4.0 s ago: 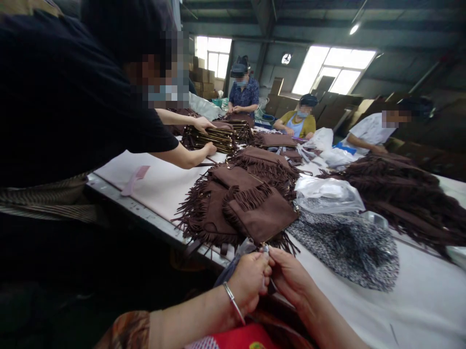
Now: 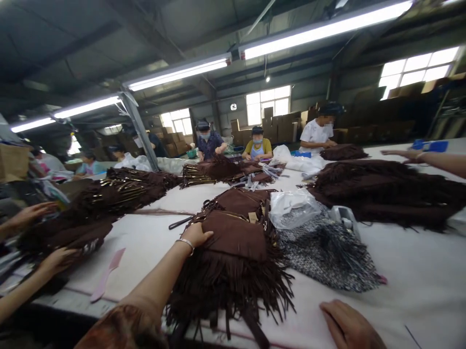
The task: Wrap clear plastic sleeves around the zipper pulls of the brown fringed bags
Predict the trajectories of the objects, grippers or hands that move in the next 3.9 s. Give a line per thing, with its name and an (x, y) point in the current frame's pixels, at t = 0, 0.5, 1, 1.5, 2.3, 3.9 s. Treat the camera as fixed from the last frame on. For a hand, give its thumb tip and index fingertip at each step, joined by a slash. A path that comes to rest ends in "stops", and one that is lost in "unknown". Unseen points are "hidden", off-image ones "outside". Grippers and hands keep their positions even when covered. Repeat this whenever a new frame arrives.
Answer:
brown fringed bag: (232, 242) (230, 225) (217, 251) (225, 249) stops
left hand: (213, 231)/(207, 226) (222, 200)/(222, 193) (185, 177)/(188, 167) (248, 260)/(253, 251) (260, 292)/(263, 287) (256, 286)/(267, 299)
right hand: (326, 318)/(320, 307) (324, 297)/(318, 288) (293, 319)/(275, 263) (289, 333)/(277, 303) (289, 326)/(285, 319) (285, 339)/outside

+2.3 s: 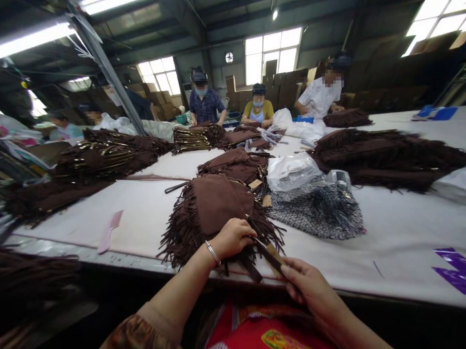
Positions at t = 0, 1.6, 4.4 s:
left hand: (255, 244)/(258, 240) (252, 239)/(261, 249) (252, 239)/(253, 236)
right hand: (280, 267)/(275, 262) (277, 276)/(275, 290) (316, 201)/(310, 200)

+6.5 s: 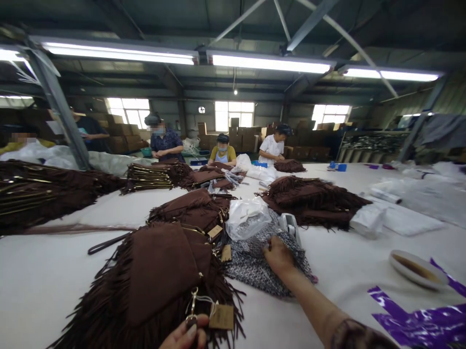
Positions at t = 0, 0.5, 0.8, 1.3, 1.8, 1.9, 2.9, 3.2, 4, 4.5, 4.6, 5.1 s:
brown fringed bag: hidden (158, 276) (159, 278) (151, 284) (155, 284) (155, 286) (153, 288) (152, 287) (154, 282) stops
clear plastic sleeve: hidden hidden (267, 272) outside outside outside outside outside outside outside outside outside

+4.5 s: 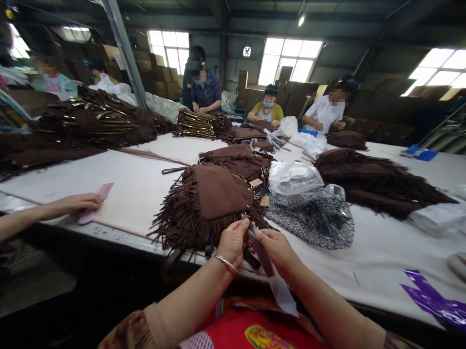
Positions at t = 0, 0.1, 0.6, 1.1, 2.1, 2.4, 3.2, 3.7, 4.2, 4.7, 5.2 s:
clear plastic sleeve: (273, 276) (271, 274) (263, 270) (261, 274) (250, 272) (256, 270) (262, 259) (250, 258) (246, 253) (229, 263) (229, 263)
left hand: (250, 219)/(250, 222) (249, 221)/(249, 225) (247, 226)/(250, 227) (249, 236)/(250, 242) (243, 218)/(245, 223) (247, 220)/(246, 224) (243, 227)/(244, 234) (238, 224)/(241, 230) (241, 230)/(246, 235) (235, 236)/(239, 242) (240, 231)/(243, 242)
right hand: (254, 231)/(252, 241) (253, 228)/(250, 236) (252, 225)/(249, 229) (246, 227)/(242, 219) (251, 230)/(253, 238) (248, 223)/(247, 229) (253, 241)/(252, 246) (246, 259)/(249, 268) (245, 265)/(246, 270) (248, 226)/(243, 224) (244, 227)/(241, 228)

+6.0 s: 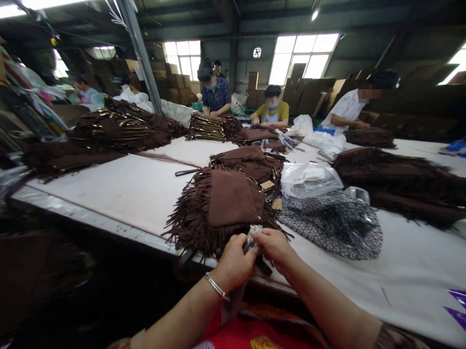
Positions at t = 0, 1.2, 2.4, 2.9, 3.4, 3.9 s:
clear plastic sleeve: (244, 257) (241, 269) (251, 238) (251, 239) (251, 241) (252, 243)
left hand: (258, 248)/(254, 249) (243, 247)/(255, 262) (251, 248)/(249, 262) unknown
right hand: (250, 231)/(257, 243) (252, 254)/(251, 256) (374, 220)/(369, 212) unknown

